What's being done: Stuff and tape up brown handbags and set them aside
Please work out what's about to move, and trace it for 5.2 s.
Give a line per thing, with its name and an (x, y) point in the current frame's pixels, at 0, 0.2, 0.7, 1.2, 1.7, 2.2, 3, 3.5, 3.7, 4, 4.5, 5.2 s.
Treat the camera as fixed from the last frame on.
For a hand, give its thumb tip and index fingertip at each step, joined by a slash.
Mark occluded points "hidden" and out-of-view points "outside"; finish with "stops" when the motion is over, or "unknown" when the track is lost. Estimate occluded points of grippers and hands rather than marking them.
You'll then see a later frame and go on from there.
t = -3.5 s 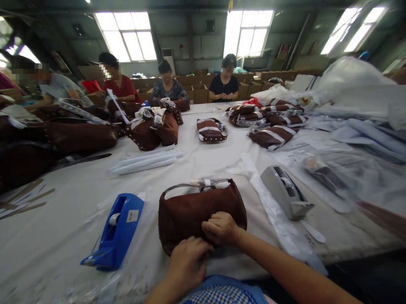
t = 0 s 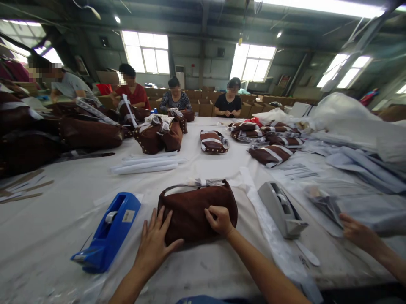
brown leather handbag: (197, 213) (197, 212) (197, 209) (199, 207) (198, 207) (198, 207) (198, 206) (198, 206) (198, 207) (196, 206) (212, 207) (212, 230)
left hand: (180, 231)/(175, 207) (193, 219)/(200, 204) (194, 216)/(200, 201) (195, 215)/(198, 198) (191, 210)/(191, 195) (198, 218)/(201, 201) (198, 220)/(202, 203) (199, 219)/(201, 202) (197, 218)/(199, 201) (189, 216)/(191, 199) (208, 229)/(219, 222) (191, 245)/(196, 233)
right hand: (206, 209)/(212, 219) (205, 210)/(210, 219) (209, 200)/(210, 184) (200, 207)/(197, 191) (199, 208)/(197, 192) (208, 191)/(208, 178) (225, 216)/(225, 203) (229, 210)/(226, 210) (234, 207)/(227, 209) (228, 212)/(216, 205) (209, 219)/(202, 205) (235, 251)/(223, 236)

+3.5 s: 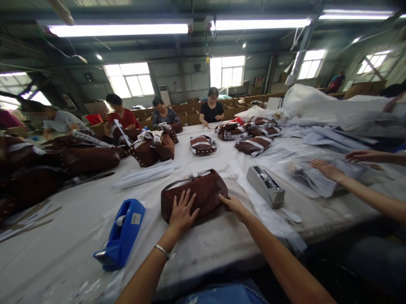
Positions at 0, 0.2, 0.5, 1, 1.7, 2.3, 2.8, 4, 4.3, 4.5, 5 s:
brown leather handbag: (194, 198) (194, 198) (192, 197) (202, 191) (208, 212) (208, 214) (209, 212) (210, 215) (210, 214) (211, 210) (210, 210)
left hand: (197, 209)/(196, 194) (195, 208)/(194, 193) (187, 207)/(187, 193) (203, 211)/(212, 205) (192, 229)/(195, 218) (192, 234)/(198, 236) (190, 213)/(194, 210) (197, 193)/(200, 179) (197, 190)/(199, 178) (204, 200)/(206, 188) (210, 210)/(206, 194)
right hand: (220, 194)/(219, 197) (222, 190)/(219, 195) (217, 194)/(209, 192) (199, 199)/(192, 188) (229, 224)/(217, 214) (229, 233)/(221, 222) (215, 229)/(205, 213) (215, 230)/(205, 211) stops

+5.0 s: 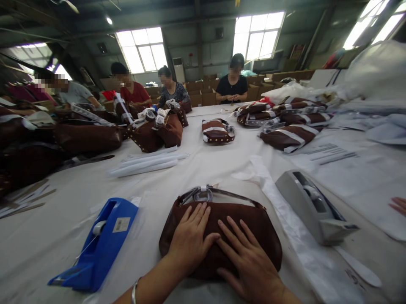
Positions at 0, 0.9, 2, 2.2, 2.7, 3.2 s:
brown leather handbag: (220, 236) (215, 239) (215, 243) (215, 240) (218, 239) (219, 237)
left hand: (220, 237)/(216, 209) (219, 237)/(224, 217) (216, 248)/(213, 219) (209, 248)/(205, 221) (225, 211)/(224, 203) (230, 216)/(229, 205)
right hand: (225, 266)/(214, 237) (220, 231)/(221, 210) (226, 259)/(218, 234) (226, 259)/(218, 234) (231, 261)/(219, 237) (232, 261)/(220, 237)

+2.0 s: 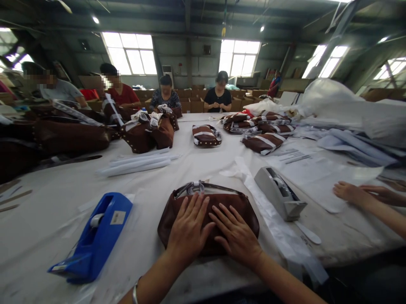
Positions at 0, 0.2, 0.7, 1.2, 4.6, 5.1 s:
left hand: (209, 225)/(206, 202) (202, 228)/(200, 205) (216, 198)/(214, 193) (219, 202)/(218, 194) unknown

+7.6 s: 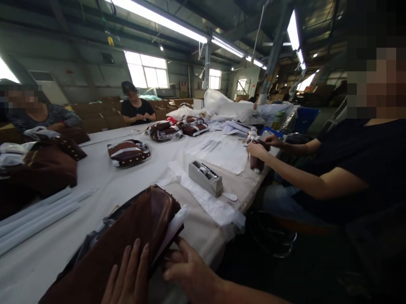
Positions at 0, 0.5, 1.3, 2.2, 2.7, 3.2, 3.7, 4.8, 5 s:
brown leather handbag: (117, 249) (110, 255) (99, 261) (77, 260) (84, 253) (113, 257) (125, 261) (121, 262) (117, 264)
white paper wrapping strip: hidden (204, 199) (202, 198) (174, 252) (172, 259) (167, 274) (134, 204) (149, 203) (148, 219)
white foam roll with brown backing strip: (165, 241) (153, 245) (143, 239) (112, 237) (115, 240) (128, 280) (184, 234) (133, 290) (121, 303)
left hand: (139, 277)/(147, 250) (129, 275)/(139, 243) (122, 271)/(127, 239) (100, 263)/(86, 236) (101, 265)/(91, 238) (137, 265)/(150, 241) (155, 272)/(161, 249) (152, 269)/(160, 247) (149, 269)/(159, 245)
right hand: (166, 281)/(161, 237) (222, 207)/(219, 200) (213, 202)/(210, 203) (174, 252)/(168, 244) (141, 250)/(141, 226) (185, 199)/(181, 197) (147, 204)/(136, 213) (153, 203)/(153, 202) (163, 222)/(161, 227)

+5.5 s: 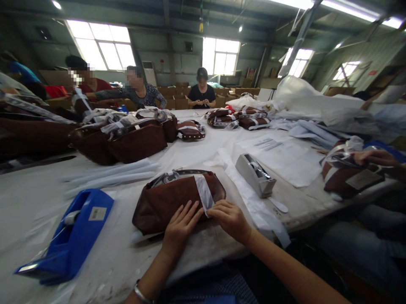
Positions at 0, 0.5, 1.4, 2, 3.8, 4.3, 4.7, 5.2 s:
white foam roll with brown backing strip: (174, 230) (180, 225) (177, 225) (180, 226) (187, 225) (228, 212) (230, 213) (180, 227)
left hand: (193, 219)/(203, 209) (202, 223)/(213, 212) (203, 223)/(212, 212) (201, 224)/(212, 213) (205, 221)/(212, 213) (208, 218)/(211, 213) (207, 222)/(212, 214) (201, 225)/(211, 213)
right hand: (213, 213)/(206, 214) (218, 222)/(208, 221) (200, 195)/(197, 182) (218, 254)/(210, 241) unknown

